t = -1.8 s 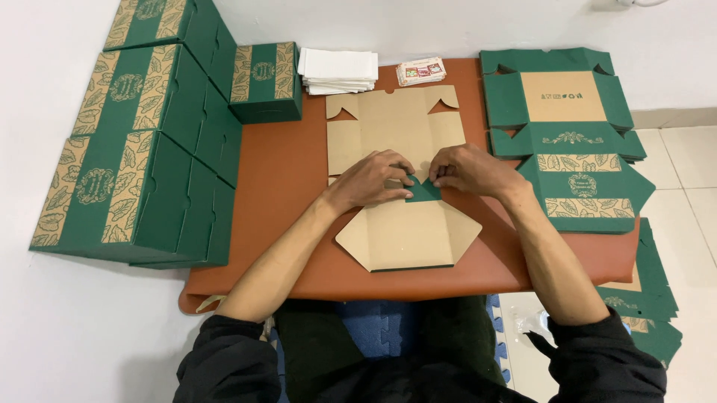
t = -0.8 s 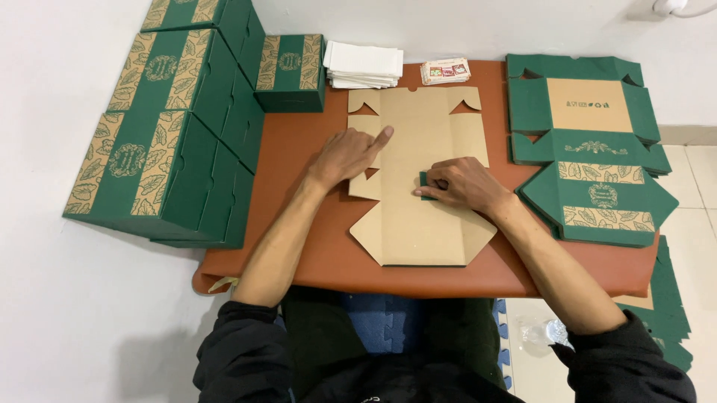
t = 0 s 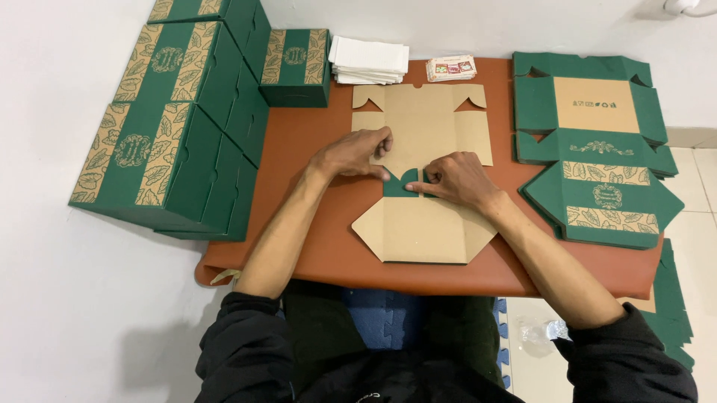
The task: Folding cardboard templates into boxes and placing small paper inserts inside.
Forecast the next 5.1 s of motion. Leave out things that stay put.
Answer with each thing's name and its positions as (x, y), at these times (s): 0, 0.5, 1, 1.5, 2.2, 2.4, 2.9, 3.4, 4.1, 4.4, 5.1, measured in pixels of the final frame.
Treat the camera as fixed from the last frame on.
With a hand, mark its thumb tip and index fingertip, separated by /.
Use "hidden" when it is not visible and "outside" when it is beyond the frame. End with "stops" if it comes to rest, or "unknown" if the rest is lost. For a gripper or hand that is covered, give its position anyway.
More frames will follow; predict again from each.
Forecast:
green and brown cardboard box template: (422, 174) (421, 174) (422, 172) (417, 170) (419, 171) (423, 171) (425, 164) (440, 148) (435, 156) (433, 157) (420, 164)
left hand: (385, 182)/(384, 153) (385, 181)/(383, 157) (386, 175)/(402, 165) (387, 166)/(382, 175) (401, 254)/(402, 238) (404, 266)/(406, 258) (377, 167)/(424, 174) (389, 164)/(404, 109) (395, 163)/(416, 104) (400, 153)/(414, 109) (412, 174)/(420, 141)
right hand: (411, 185)/(447, 186) (409, 185)/(445, 186) (412, 189)/(430, 179) (445, 162)/(459, 167) (465, 181)/(481, 178) (465, 185)/(476, 182) (485, 204)/(475, 206) (490, 136)/(487, 102) (486, 137)/(490, 95) (469, 135)/(476, 99) (426, 162)/(435, 132)

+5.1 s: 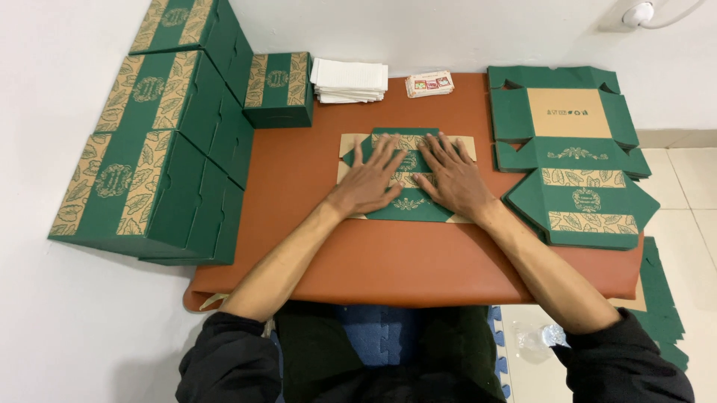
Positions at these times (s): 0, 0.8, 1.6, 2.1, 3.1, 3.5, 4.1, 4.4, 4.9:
green and brown cardboard box template: (408, 176) (407, 175) (408, 174) (409, 168) (404, 156) (407, 161) (406, 169) stops
left hand: (400, 185)/(406, 153) (409, 215)/(412, 157) (394, 217)/(400, 143) (397, 185)/(380, 119) (362, 134)/(375, 153) (381, 171)/(382, 174) (391, 177)/(401, 170) (405, 179)/(402, 172) (393, 168)/(383, 175)
right hand: (414, 174)/(420, 144) (413, 214)/(412, 151) (422, 200)/(417, 153) (428, 183)/(431, 129) (450, 154)/(448, 146) (461, 194)/(434, 178) (418, 183)/(414, 166) (410, 176)/(416, 168) (417, 178)/(426, 164)

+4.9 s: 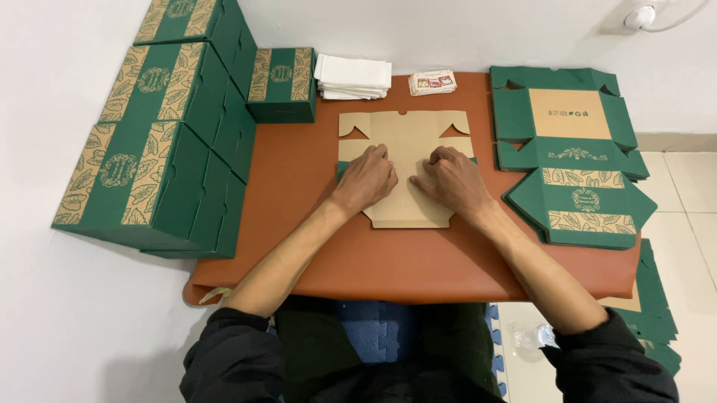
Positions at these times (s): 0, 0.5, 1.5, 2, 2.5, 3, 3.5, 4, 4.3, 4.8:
green and brown cardboard box template: (407, 169) (405, 169) (386, 192) (395, 204) (403, 184) (410, 176) (414, 170) (405, 162) (408, 157) (409, 157)
left hand: (393, 168)/(383, 175) (410, 178)/(391, 161) (412, 202)/(393, 161) (378, 196)/(423, 175) (388, 155)/(391, 145) (410, 201)/(414, 188) (403, 240)/(416, 206) (400, 190)/(408, 181) (402, 181)/(423, 167) (411, 189)/(422, 162)
right hand: (416, 179)/(425, 164) (422, 164)/(429, 164) (424, 170)/(449, 181) (415, 191)/(414, 159) (435, 151)/(441, 144) (450, 140)/(449, 131) (437, 161)/(443, 150) (437, 192)/(441, 173) (435, 189)/(441, 172) (431, 200)/(446, 173)

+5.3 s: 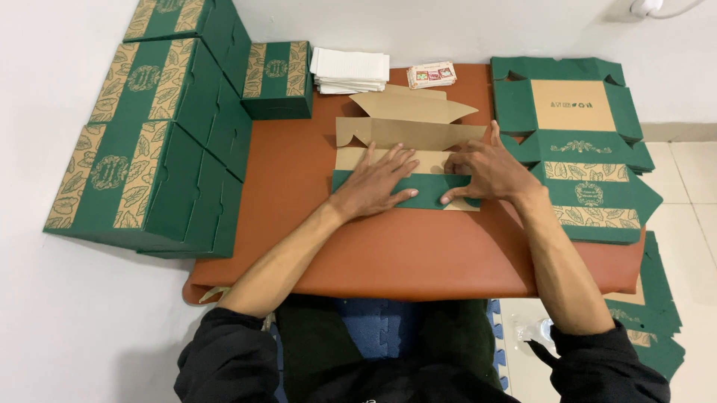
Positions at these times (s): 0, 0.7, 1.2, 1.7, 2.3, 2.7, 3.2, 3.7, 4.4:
green and brown cardboard box template: (409, 152) (408, 167) stops
left hand: (414, 191)/(418, 162) (395, 221)/(400, 220) (370, 191)/(353, 196) (369, 196)/(354, 198) (380, 201)/(384, 198) (371, 235)/(390, 209) (392, 234)/(410, 202) (397, 169)/(365, 209) (393, 208)/(409, 170)
right hand: (443, 201)/(453, 172) (467, 210)/(455, 198) (430, 232)/(436, 212) (439, 234)/(431, 220) (434, 242)/(439, 222) (410, 229)/(438, 216) (407, 229)/(440, 216) (454, 135)/(463, 155) (456, 132)/(461, 148)

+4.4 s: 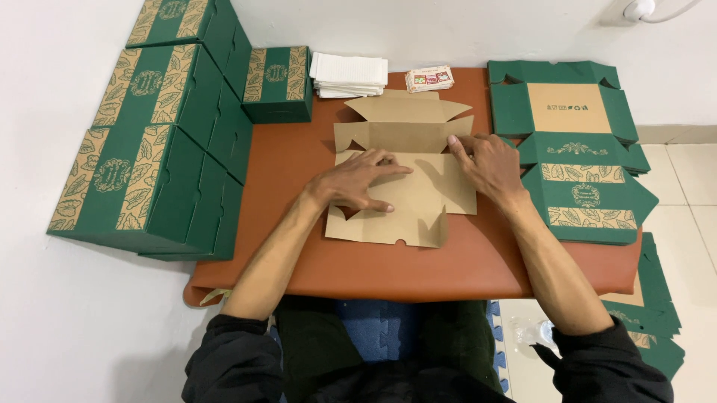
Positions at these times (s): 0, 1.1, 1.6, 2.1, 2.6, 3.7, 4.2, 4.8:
green and brown cardboard box template: (403, 169) (400, 170) (400, 169) (396, 169) (399, 170) (399, 170) (400, 172) (394, 187)
left hand: (390, 211)/(405, 174) (402, 206)/(409, 178) (402, 206)/(409, 178) (360, 149)/(359, 148) (365, 145)/(364, 141) (366, 210)/(362, 197) (380, 222)/(394, 176) (366, 219)/(373, 193)
right hand: (451, 135)/(457, 151) (433, 178)/(436, 168) (433, 213)/(439, 174) (418, 177)/(432, 167) (417, 178)/(416, 174) (400, 195)/(401, 180) (456, 132)/(466, 101) (465, 124)/(451, 127)

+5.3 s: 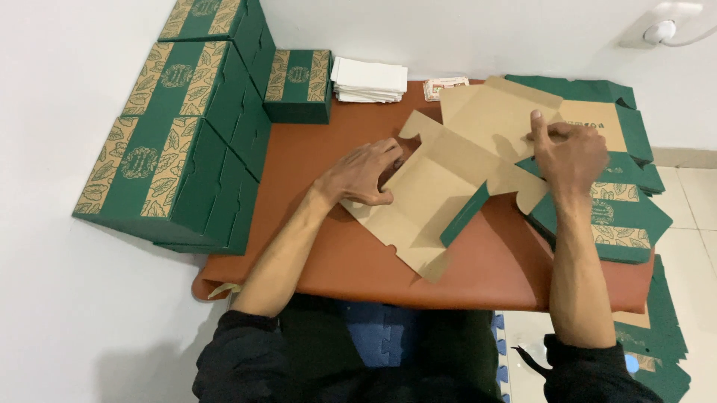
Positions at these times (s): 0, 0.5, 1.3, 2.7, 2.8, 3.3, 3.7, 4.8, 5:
green and brown cardboard box template: (454, 177) (462, 172) (455, 141) (466, 148) (464, 147) (456, 143) (457, 145) (448, 141) (447, 142)
left hand: (388, 192)/(390, 167) (407, 204)/(399, 171) (372, 195)/(391, 181) (419, 180)/(420, 163) (419, 182)/(424, 161) (406, 172)/(410, 149) (405, 173)/(409, 151) (410, 178)/(415, 154) (409, 180)/(415, 154)
right hand: (536, 114)/(538, 133) (521, 195)/(484, 195) (441, 170)/(442, 161) (433, 177)/(431, 173) (434, 178)/(431, 172) (495, 182)/(461, 159) (488, 194)/(459, 163) (439, 174)/(453, 172) (437, 175)/(450, 171)

